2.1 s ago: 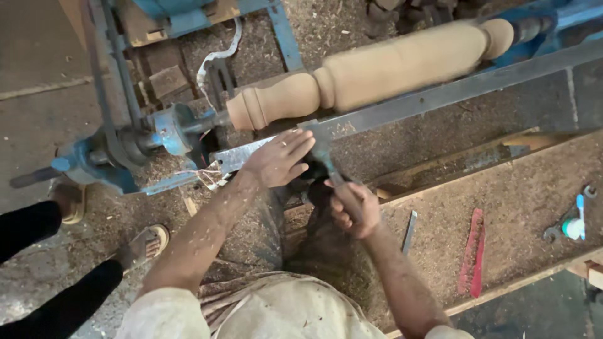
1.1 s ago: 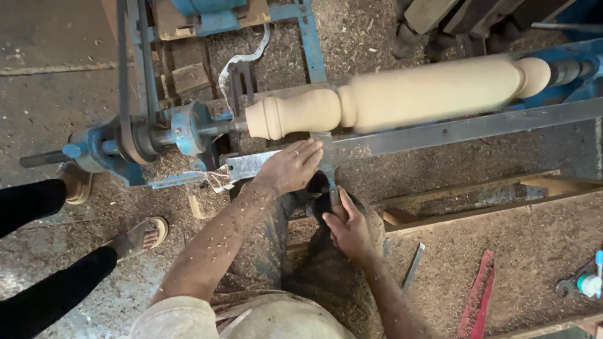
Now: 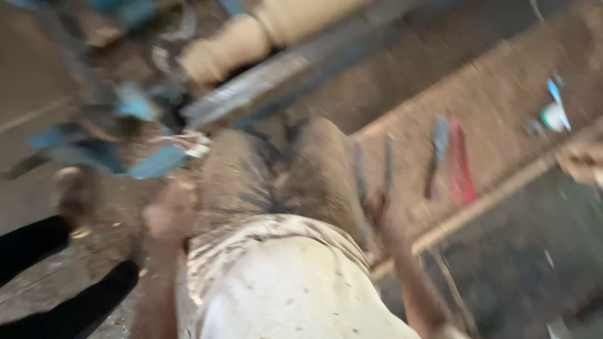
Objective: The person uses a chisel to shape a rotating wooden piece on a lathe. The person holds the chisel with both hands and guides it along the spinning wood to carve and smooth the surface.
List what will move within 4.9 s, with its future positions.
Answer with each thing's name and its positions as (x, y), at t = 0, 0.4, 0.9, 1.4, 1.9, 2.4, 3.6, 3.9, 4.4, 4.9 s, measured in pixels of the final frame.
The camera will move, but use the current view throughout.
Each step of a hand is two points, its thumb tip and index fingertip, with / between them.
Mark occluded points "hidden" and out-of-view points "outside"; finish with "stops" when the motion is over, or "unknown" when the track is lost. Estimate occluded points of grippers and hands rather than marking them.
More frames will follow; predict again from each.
long round-tipped steel chisel: (360, 179) (378, 182) (278, 137) (279, 131) (283, 127) (287, 123) (280, 128) (275, 129) (280, 127) (282, 126)
left hand: (193, 189)/(188, 177) (212, 158)/(204, 148) (260, 103)/(280, 81) (262, 99)/(272, 75) (264, 98)/(268, 76) (262, 96)/(264, 75) (263, 96)/(267, 74) (265, 95)/(272, 72) stops
right hand: (384, 193)/(379, 196) (375, 198)/(374, 202) (283, 150)/(275, 153) (287, 157)/(288, 139) (295, 153)/(293, 135) (302, 148)/(297, 131) (288, 152)/(288, 135) (279, 153)/(282, 135) (285, 153)/(287, 135) (289, 152)/(289, 134)

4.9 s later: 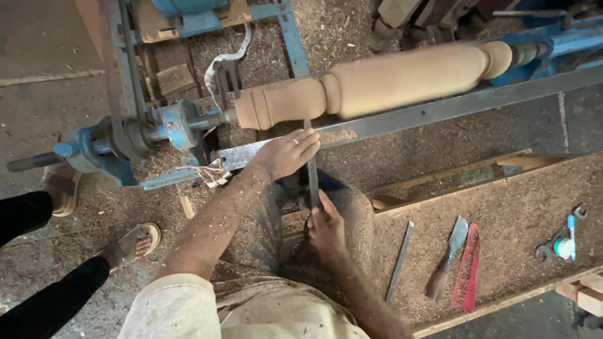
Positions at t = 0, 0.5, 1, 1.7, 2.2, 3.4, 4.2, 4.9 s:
long round-tipped steel chisel: (314, 185) (311, 185) (321, 183) (327, 182) (329, 175) (316, 183) (325, 177) (337, 165)
left hand: (312, 156)/(325, 137) (312, 155)/(329, 136) (311, 154)/(323, 136) (312, 153)/(318, 132) (310, 145)/(313, 128) (304, 155)/(316, 135) (304, 152)/(313, 130) (310, 153)/(308, 127)
right hand: (312, 209)/(316, 190) (307, 209)/(313, 191) (324, 209)/(325, 189) (334, 203)/(332, 184) (340, 197)/(336, 177) (321, 203)/(320, 183) (334, 198)/(331, 176) (351, 176)/(339, 159)

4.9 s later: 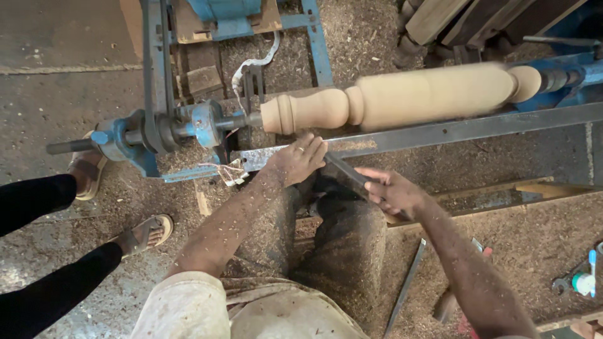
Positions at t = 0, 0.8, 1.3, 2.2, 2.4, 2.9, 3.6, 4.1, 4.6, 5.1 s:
long round-tipped steel chisel: (355, 176) (332, 193) (328, 195) (312, 194) (306, 194) (320, 194) (334, 190) (347, 185) (334, 195) (336, 194)
left hand: (330, 162)/(331, 137) (308, 165)/(322, 147) (309, 163)/(321, 145) (321, 164)/(326, 142) (325, 164)/(332, 141) (318, 165)/(337, 148) (315, 164)/(330, 144) (323, 165)/(331, 142) (336, 164)/(359, 150) (337, 163)/(350, 148)
right hand: (368, 188)/(357, 170) (339, 212)/(337, 192) (331, 212)/(330, 192) (308, 212)/(312, 193) (301, 210)/(307, 193) (317, 214)/(322, 195) (339, 211)/(338, 190) (356, 200)/(350, 180) (328, 218)/(334, 200) (334, 217)/(338, 198)

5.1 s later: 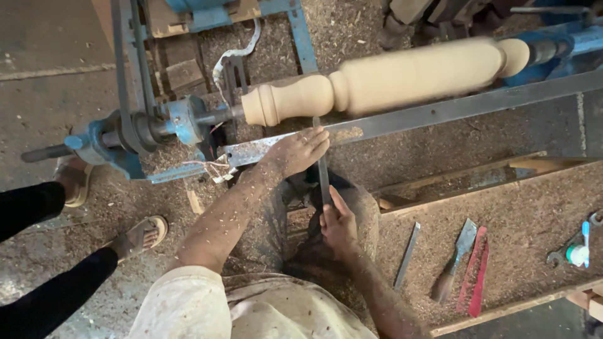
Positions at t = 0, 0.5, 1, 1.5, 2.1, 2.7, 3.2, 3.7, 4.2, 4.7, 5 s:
long round-tipped steel chisel: (324, 183) (330, 182) (334, 180) (337, 177) (339, 176) (341, 171) (343, 166) (349, 160) (395, 257) (380, 233) (380, 233)
narrow flat steel chisel: (405, 263) (405, 263) (405, 263) (405, 263) (405, 263) (405, 263) (405, 263) (405, 263) (405, 263) (417, 288) (428, 299)
left hand: (322, 151)/(334, 135) (323, 149)/(332, 134) (322, 147)/(329, 132) (321, 147)/(328, 130) (321, 146)/(326, 129) (319, 146)/(323, 127) (320, 145)/(320, 125) (330, 147)/(319, 119) (312, 171)/(291, 131) (353, 216)/(351, 198) (241, 184)/(237, 172)
right hand: (325, 206)/(327, 187) (335, 206)/(334, 186) (340, 203)/(339, 182) (347, 199)/(345, 178) (350, 197)/(347, 173) (357, 191)/(350, 170) (360, 183)/(352, 163) (362, 168)/(351, 153) (390, 269)/(398, 255) (399, 261)/(405, 264) (418, 267)/(426, 273)

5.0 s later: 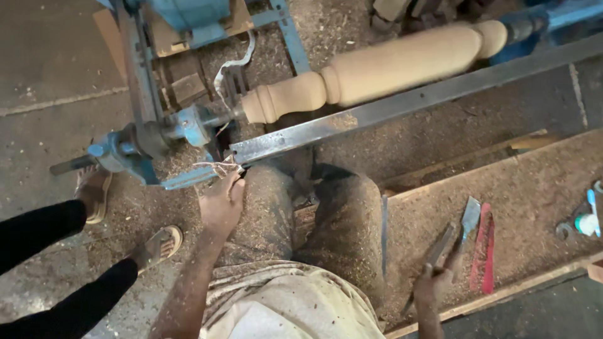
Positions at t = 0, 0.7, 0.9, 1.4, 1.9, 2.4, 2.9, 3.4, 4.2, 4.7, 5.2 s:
narrow flat steel chisel: (430, 266) (301, 159) (302, 154) (304, 151) (305, 151) (307, 152) (315, 148) (312, 139) (297, 145) (273, 158) (239, 168)
left hand: (246, 182)/(242, 172) (288, 165)/(313, 142) (289, 167)/(309, 141) (291, 164)/(307, 137) (290, 165)/(306, 136) (290, 163)/(304, 135) (289, 168)/(304, 143) (288, 166)/(299, 140) (299, 160)/(298, 143) (297, 149)/(295, 142) (289, 141)/(289, 138)
right hand: (426, 252)/(435, 257) (320, 190)/(317, 186) (324, 187)/(320, 179) (322, 183)/(319, 173) (320, 182)/(315, 176) (320, 181)/(318, 173) (329, 177)/(329, 180) (327, 170)/(321, 156) (317, 179)/(316, 163) (300, 192)/(307, 173) (277, 190)/(289, 171)

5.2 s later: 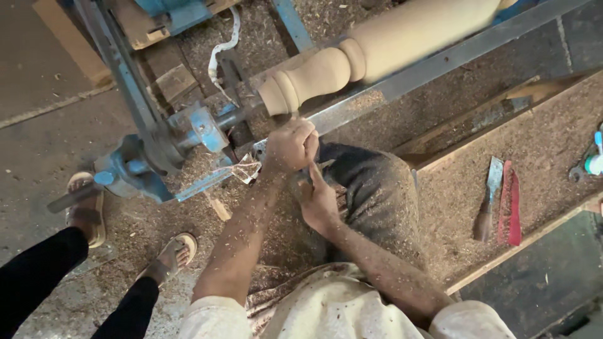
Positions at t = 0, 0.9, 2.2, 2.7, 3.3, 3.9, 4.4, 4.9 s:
narrow flat steel chisel: (306, 174) (332, 154) (292, 184) (297, 179) (312, 168) (323, 160) (331, 156) (337, 148)
left hand: (317, 128)/(316, 125) (315, 154)/(312, 124) (308, 135)/(304, 130) (309, 138)/(305, 129) (314, 147)/(307, 123) (318, 154)/(310, 123) (319, 154)/(314, 119) (316, 157)/(316, 119)
right hand: (303, 181)/(311, 158) (333, 161)/(323, 151) (285, 179)/(289, 161) (292, 175)/(289, 163) (310, 171)/(306, 159) (324, 167)/(315, 157) (332, 162)/(322, 149) (340, 154)/(329, 144)

